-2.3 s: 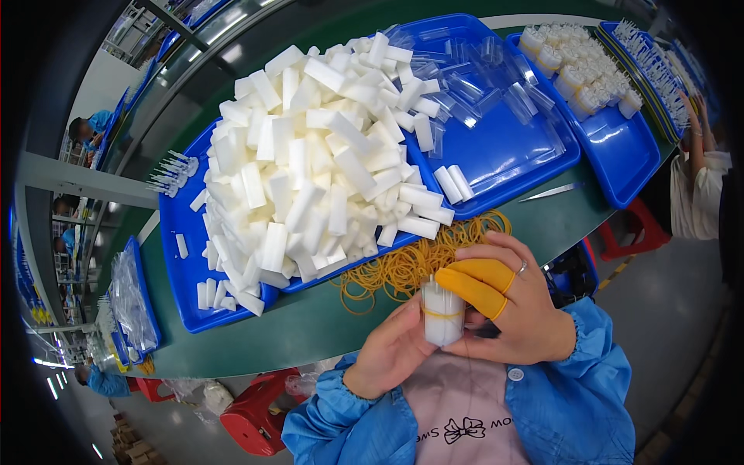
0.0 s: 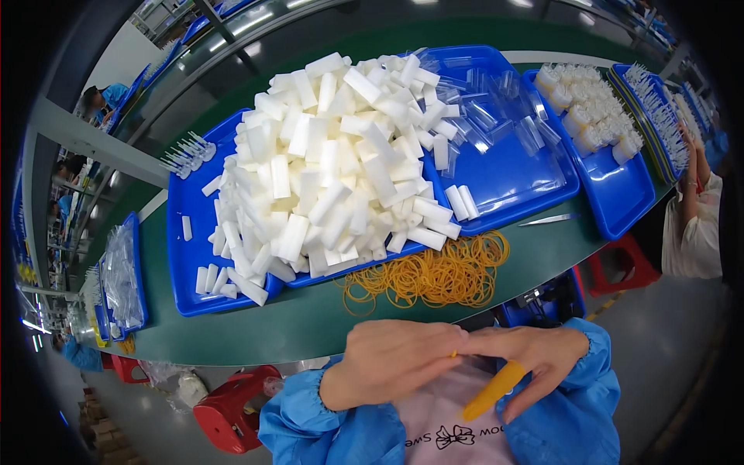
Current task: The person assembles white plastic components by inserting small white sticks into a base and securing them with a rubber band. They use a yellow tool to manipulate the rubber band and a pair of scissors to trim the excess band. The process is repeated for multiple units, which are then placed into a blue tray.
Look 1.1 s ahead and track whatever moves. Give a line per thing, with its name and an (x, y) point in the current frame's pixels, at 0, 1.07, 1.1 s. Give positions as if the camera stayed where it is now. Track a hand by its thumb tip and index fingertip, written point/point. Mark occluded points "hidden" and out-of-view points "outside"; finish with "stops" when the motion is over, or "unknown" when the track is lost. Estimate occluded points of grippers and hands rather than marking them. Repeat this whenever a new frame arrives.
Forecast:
yellow rubber finger cot: (453, 353) (409, 321) (411, 322)
left hand: (449, 360)/(458, 333) (414, 334)/(409, 306) (414, 334)/(410, 305)
right hand: (505, 420)/(475, 409) (471, 349)/(465, 344) (470, 347)/(465, 343)

